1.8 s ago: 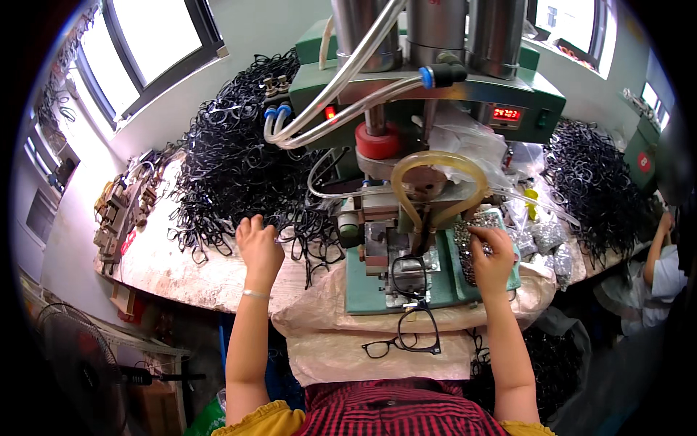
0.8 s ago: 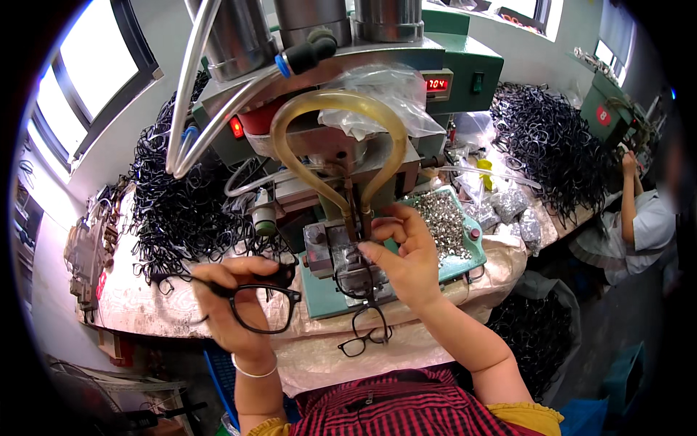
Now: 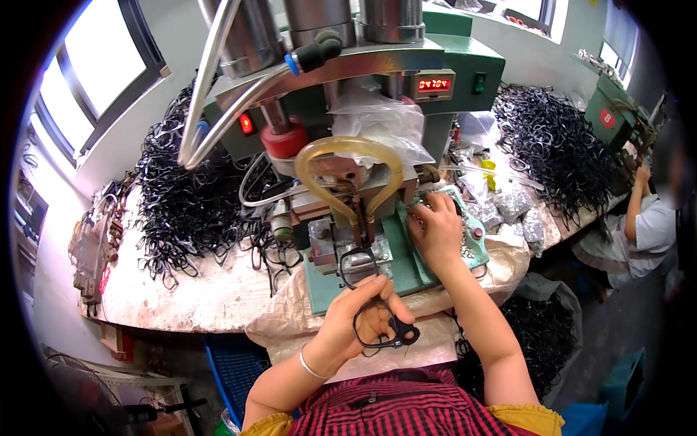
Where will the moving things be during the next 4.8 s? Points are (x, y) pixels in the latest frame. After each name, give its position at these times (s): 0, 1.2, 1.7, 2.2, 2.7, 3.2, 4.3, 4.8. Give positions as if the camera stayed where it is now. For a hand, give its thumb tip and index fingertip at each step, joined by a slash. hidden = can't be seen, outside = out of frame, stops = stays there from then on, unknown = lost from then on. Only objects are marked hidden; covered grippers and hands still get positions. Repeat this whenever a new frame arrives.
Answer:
black eyeglass frame: hidden hidden (237, 271) (379, 297) (375, 297) (375, 297) (375, 297) hidden
black eyeglass frame: hidden hidden hidden hidden hidden hidden (232, 251) (374, 296)
left hand: (373, 275)/(386, 295) (223, 251)/(229, 251) (244, 272)/(249, 262) (376, 307)/(382, 295) (325, 326)/(327, 320) (245, 243)/(245, 236) (242, 260)/(247, 248) (371, 309)/(379, 299)
right hand: (417, 220)/(419, 213) (445, 256)/(444, 247) (375, 242)/(385, 215) (438, 239)/(441, 229) (449, 224)/(447, 216) (427, 215)/(426, 208) (369, 245)/(382, 211) (438, 239)/(442, 231)

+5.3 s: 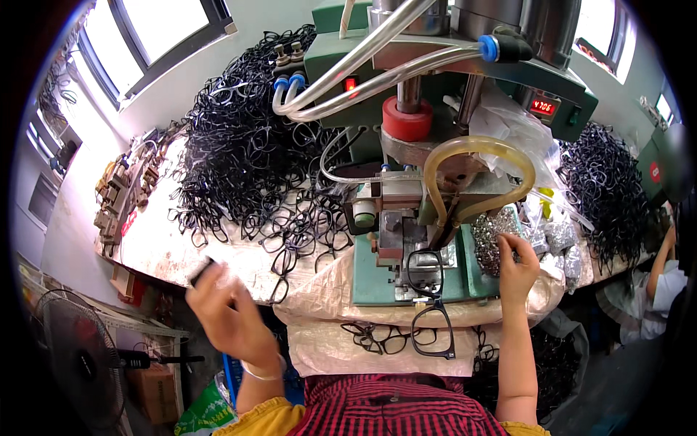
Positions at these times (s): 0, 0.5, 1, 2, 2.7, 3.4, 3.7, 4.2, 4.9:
black eyeglass frame: hidden hidden (286, 225) (436, 300) (435, 299) (435, 299) (435, 299) hidden hidden
black eyeglass frame: hidden hidden hidden hidden (282, 275) (294, 255) (291, 254) (440, 291) (434, 302)
left hand: (259, 279)/(254, 275) (271, 222)/(270, 219) (292, 226)/(293, 228) (426, 311)/(435, 304) (257, 245)/(258, 238) (266, 219)/(280, 229) (270, 235)/(285, 251) (463, 339)/(440, 336) (268, 280)/(261, 272)
right hand: (500, 240)/(502, 235) (521, 270)/(523, 265) (445, 242)/(453, 226) (486, 238)/(490, 235) (498, 222)/(498, 217) (455, 237)/(460, 227) (441, 243)/(457, 217) (480, 250)/(486, 234) (518, 248)/(515, 241)

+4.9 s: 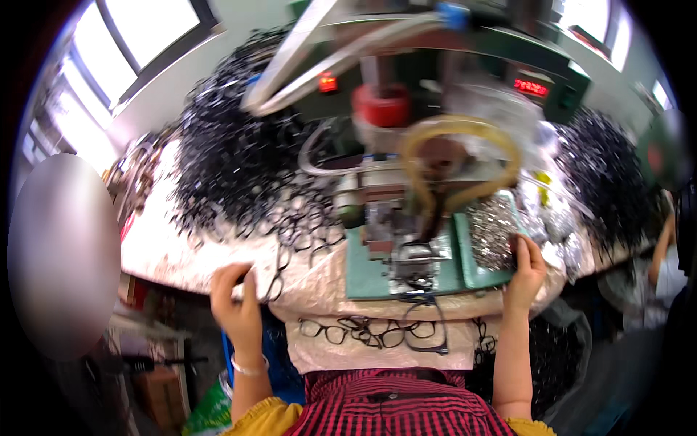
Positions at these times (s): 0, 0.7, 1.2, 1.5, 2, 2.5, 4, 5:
black eyeglass frame: hidden (261, 229) (279, 242) (303, 215) (422, 295) (427, 302) (427, 302) hidden
black eyeglass frame: hidden hidden hidden hidden hidden hidden (305, 231) (427, 299)
left hand: (263, 278)/(255, 271) (254, 226)/(250, 230) (275, 248)/(278, 243) (329, 224)/(332, 208) (420, 306)/(433, 295) (297, 301)/(289, 289) (333, 237)/(336, 232) (225, 251)/(223, 239)
right hand: (517, 238)/(513, 230) (532, 260)/(533, 253) (439, 235)/(458, 211) (432, 243)/(453, 204) (488, 239)/(493, 232) (520, 238)/(518, 236) (434, 250)/(449, 213) (507, 231)/(509, 226)

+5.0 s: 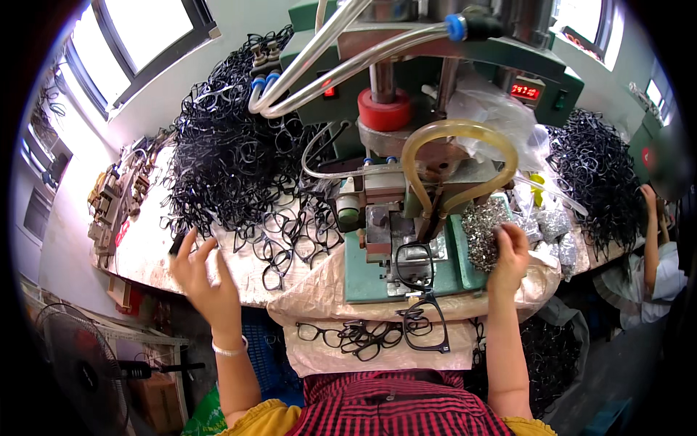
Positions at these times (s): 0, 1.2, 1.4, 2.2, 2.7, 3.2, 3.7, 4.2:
black eyeglass frame: hidden (286, 255) (295, 217) (420, 293) (420, 294) (420, 294) (420, 294) hidden
black eyeglass frame: hidden hidden hidden hidden hidden (254, 244) (267, 236) (418, 279)
left hand: (222, 256)/(220, 244) (261, 237)/(288, 244) (284, 219)/(306, 215) (405, 290)/(426, 305) (255, 259)/(262, 244) (255, 247)/(254, 237) (269, 241)/(274, 230) (409, 301)/(416, 293)
right hand: (500, 231)/(503, 226) (428, 235)/(446, 207) (423, 240)/(438, 206) (478, 228)/(483, 226) (482, 226)/(485, 223) (495, 223)/(495, 219) (429, 236)/(445, 210) (455, 246)/(457, 220)

